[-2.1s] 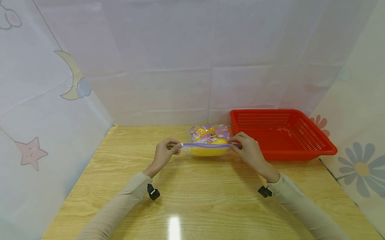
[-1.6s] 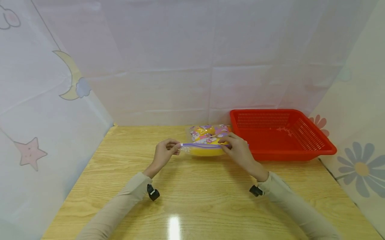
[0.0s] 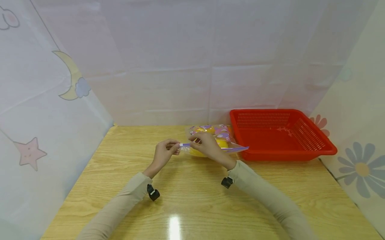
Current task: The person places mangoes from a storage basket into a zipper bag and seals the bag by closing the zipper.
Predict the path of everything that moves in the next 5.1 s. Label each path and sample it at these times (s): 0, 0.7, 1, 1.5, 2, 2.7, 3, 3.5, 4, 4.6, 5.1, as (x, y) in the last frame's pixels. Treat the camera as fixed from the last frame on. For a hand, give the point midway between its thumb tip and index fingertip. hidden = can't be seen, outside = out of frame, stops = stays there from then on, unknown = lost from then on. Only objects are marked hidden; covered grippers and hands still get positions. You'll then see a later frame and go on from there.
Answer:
right hand: (193, 143) (186, 144) (185, 145) (185, 146) (186, 147) (186, 147) (187, 147) (189, 145) (191, 144) stops

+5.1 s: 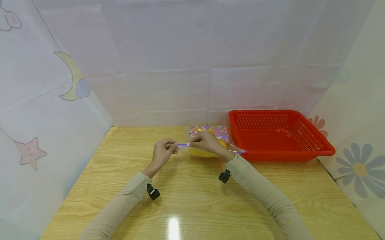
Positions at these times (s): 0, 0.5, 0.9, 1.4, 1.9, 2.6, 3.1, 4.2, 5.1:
right hand: (193, 145) (195, 145) (196, 145) (197, 145) (200, 146) (204, 146) (206, 146) (210, 145) (212, 142)

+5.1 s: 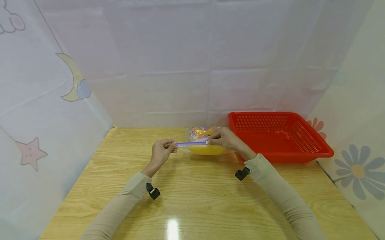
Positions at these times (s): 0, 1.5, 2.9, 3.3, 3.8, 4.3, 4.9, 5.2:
right hand: (212, 143) (218, 141) (222, 141) (223, 141) (225, 141) (231, 141) (235, 140) (237, 140)

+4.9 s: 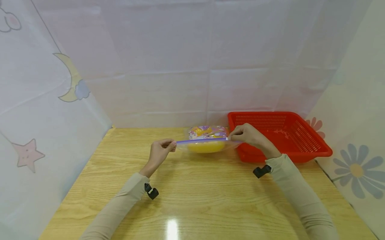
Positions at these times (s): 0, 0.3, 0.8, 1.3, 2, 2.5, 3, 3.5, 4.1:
left hand: (180, 143) (180, 143) (180, 143) (179, 143) (179, 145) (179, 150) (179, 158) (180, 163) (179, 167)
right hand: (234, 140) (236, 139) (241, 139) (245, 139) (245, 145) (246, 152) (246, 158) (246, 168) (247, 172)

